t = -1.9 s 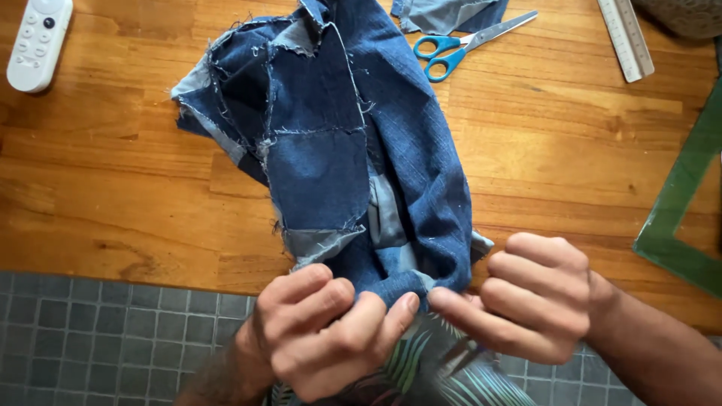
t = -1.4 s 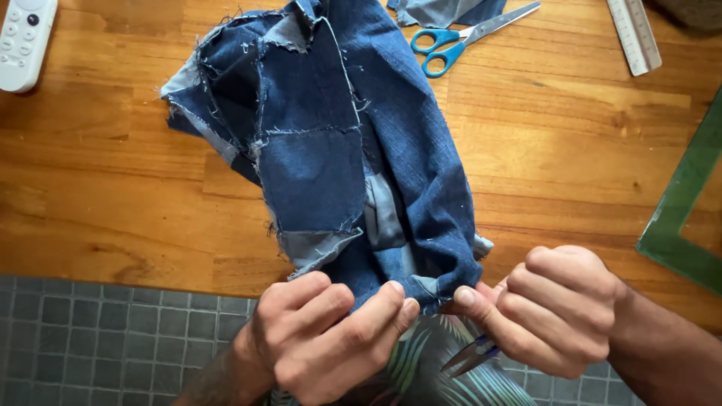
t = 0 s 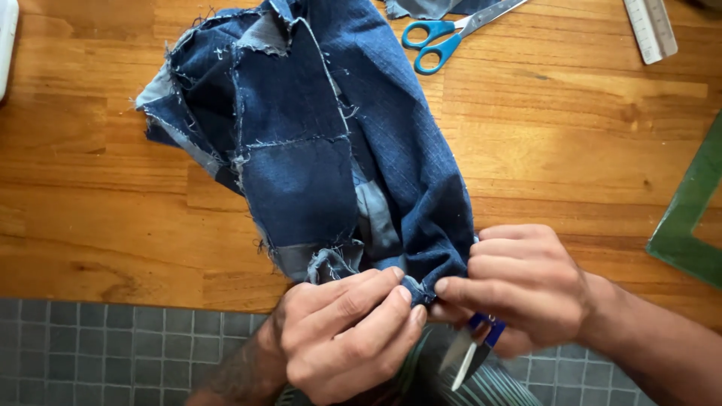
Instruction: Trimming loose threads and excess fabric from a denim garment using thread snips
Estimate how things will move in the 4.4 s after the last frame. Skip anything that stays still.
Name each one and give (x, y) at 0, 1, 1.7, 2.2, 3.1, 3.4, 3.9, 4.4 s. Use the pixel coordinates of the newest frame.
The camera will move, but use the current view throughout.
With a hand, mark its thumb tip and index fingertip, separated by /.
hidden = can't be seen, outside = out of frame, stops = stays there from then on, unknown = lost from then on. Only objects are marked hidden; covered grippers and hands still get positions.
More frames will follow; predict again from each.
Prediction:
patchwork denim garment: (336, 156) (333, 161) (335, 161) (338, 158) (337, 160) (337, 158) (340, 158) (349, 120)
blue-handled thread snips: (476, 344) (449, 325) (445, 322) (445, 314) (494, 342) (531, 333) (534, 327) (498, 320)
left hand: (407, 328)/(422, 315) (409, 338)/(425, 316) (413, 342)/(431, 319) (421, 338)/(432, 317) (410, 332)/(423, 314) (396, 334)/(411, 313) (396, 311)/(397, 291) (395, 302)/(399, 278)
right hand: (482, 345)/(442, 288) (462, 353)/(467, 377) (462, 333)/(488, 381) (454, 331)/(483, 372) (458, 323)/(454, 289) (488, 297)/(478, 286) (476, 292)/(479, 269) (502, 266)/(485, 272)

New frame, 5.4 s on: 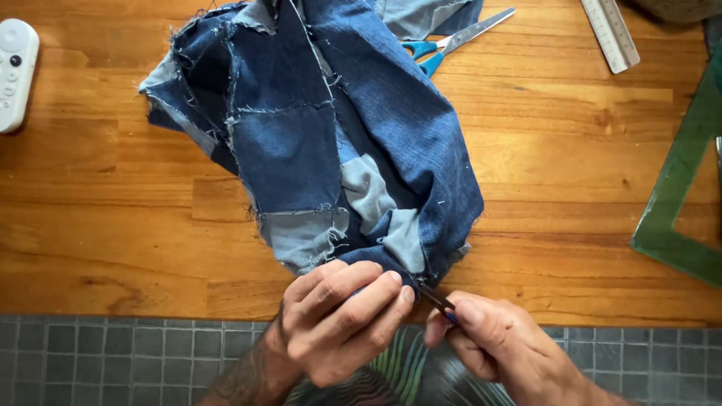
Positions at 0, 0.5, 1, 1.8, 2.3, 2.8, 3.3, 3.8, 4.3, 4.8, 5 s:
blue-handled thread snips: (442, 307) (438, 297) (440, 301) (443, 299) (453, 271) (443, 289) (440, 286) (438, 284) (436, 282) (490, 256) (517, 238)
left hand: (399, 305)/(411, 293) (399, 302)/(410, 294) (400, 303)/(411, 292) (399, 309)/(411, 297) (398, 311)/(413, 299) (406, 315)/(416, 300) (410, 323)/(418, 300) (408, 317)/(418, 299) (408, 314)/(418, 296) (397, 319)/(408, 301) (392, 310)/(389, 291)
right hand: (463, 308)/(427, 343) (454, 301)/(467, 340) (452, 302)/(467, 338) (449, 297)/(474, 338) (468, 276)/(480, 311) (450, 303)/(461, 338) (449, 291)/(474, 332) (446, 296)/(460, 326) (444, 292)/(449, 320) (457, 256)/(461, 239) (501, 235)/(500, 212)

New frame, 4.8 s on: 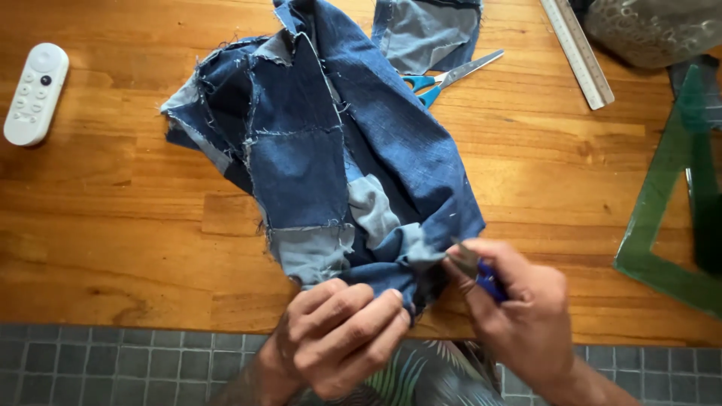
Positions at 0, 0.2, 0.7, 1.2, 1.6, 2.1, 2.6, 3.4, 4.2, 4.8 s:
patchwork denim garment: (343, 158) (347, 158) (349, 136) (343, 132) (347, 135) (351, 137) (350, 138) (348, 139) (352, 146) (347, 154)
blue-handled thread snips: (481, 273) (505, 257) (505, 280) (504, 275) (472, 284) (436, 294) (483, 296) (553, 277) (579, 273) (432, 331)
left hand: (396, 329)/(405, 313) (390, 321)/(388, 303) (325, 235)/(326, 249) (407, 260)/(414, 257) (405, 286)/(413, 268) (406, 302)/(418, 270) (405, 293)/(418, 271) (393, 272)/(407, 263) (387, 284)/(395, 281) (391, 320)/(400, 307)
right hand: (450, 273)/(454, 257) (491, 254)/(489, 232) (497, 269)/(496, 250) (484, 271)/(483, 253) (482, 317)/(472, 334) (440, 301)/(430, 328) (461, 304)/(469, 322) (467, 249)/(462, 257) (492, 246)/(500, 269) (441, 335)/(433, 378)

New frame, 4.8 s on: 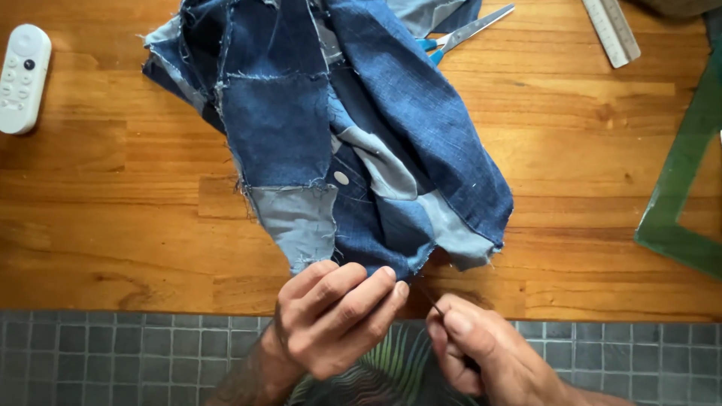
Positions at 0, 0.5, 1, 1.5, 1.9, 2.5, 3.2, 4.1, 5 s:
patchwork denim garment: (341, 126) (344, 134) (343, 135) (347, 134) (347, 133) (347, 135) (348, 133) (359, 133) (355, 140)
blue-handled thread snips: (438, 310) (439, 304) (436, 295) (434, 291) (435, 294) (432, 291) (469, 267) (505, 259) (465, 287)
left hand: (392, 301)/(402, 287) (410, 304)/(415, 285) (412, 309)/(415, 289) (413, 309)/(417, 286) (408, 307)/(416, 286) (410, 309)/(415, 288) (394, 295)/(408, 283) (440, 330)/(419, 287) (419, 282)/(446, 226)
right hand: (447, 314)/(439, 357) (444, 308)/(455, 357) (447, 300)/(445, 346) (445, 297)/(448, 345) (449, 300)/(443, 348) (445, 300)/(446, 347) (427, 270)/(434, 278) (468, 264)/(469, 268) (473, 297)/(436, 323)

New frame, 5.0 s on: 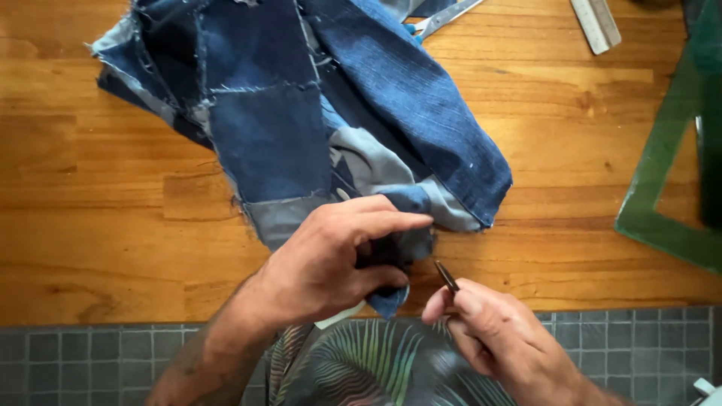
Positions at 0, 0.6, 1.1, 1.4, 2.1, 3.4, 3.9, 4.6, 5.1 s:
patchwork denim garment: (333, 133) (316, 115) (319, 92) (317, 95) (316, 94) (349, 153) (347, 126) (314, 154) (295, 146)
blue-handled thread snips: (451, 283) (439, 192) (419, 167) (414, 171) (418, 168) (467, 266) (609, 146) (518, 196) (487, 250)
left hand: (405, 281)/(430, 222) (387, 245)/(425, 188) (385, 213)/(434, 163) (380, 214)/(433, 157) (379, 224)/(433, 160) (358, 214)/(302, 135) (171, 134)/(175, 121) (410, 325)/(398, 288) (358, 248)/(315, 243)
right hand: (460, 294)/(422, 320) (442, 219)/(432, 179) (443, 188)/(422, 149) (432, 190)/(415, 151) (441, 187)/(423, 151) (426, 262)/(449, 209) (554, 137)/(556, 172) (492, 206)/(486, 245) (451, 261)/(465, 284)

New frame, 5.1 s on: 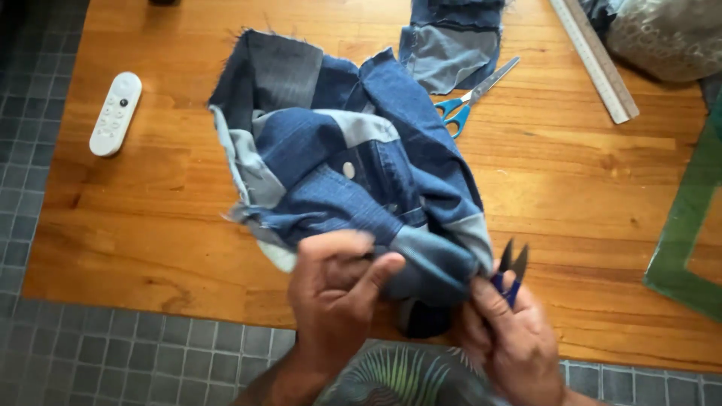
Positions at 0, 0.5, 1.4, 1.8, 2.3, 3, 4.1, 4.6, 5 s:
patchwork denim garment: (352, 175) (359, 175) (372, 175) stops
blue-handled thread snips: (509, 279) (497, 342) (437, 298) (432, 292) (425, 288) (421, 285) stops
left hand: (395, 258)/(361, 250) (414, 275)/(386, 219) (419, 281)/(398, 238) (409, 274)/(391, 245) (412, 276)/(387, 238) (417, 277)/(388, 239) (416, 287)/(384, 239) stops
right hand: (475, 285)/(487, 308) (503, 316)/(467, 337) (444, 280)/(434, 334) (436, 280)/(428, 332) (432, 278)/(426, 328) (429, 280)/(430, 334) (432, 275)/(427, 328) stops

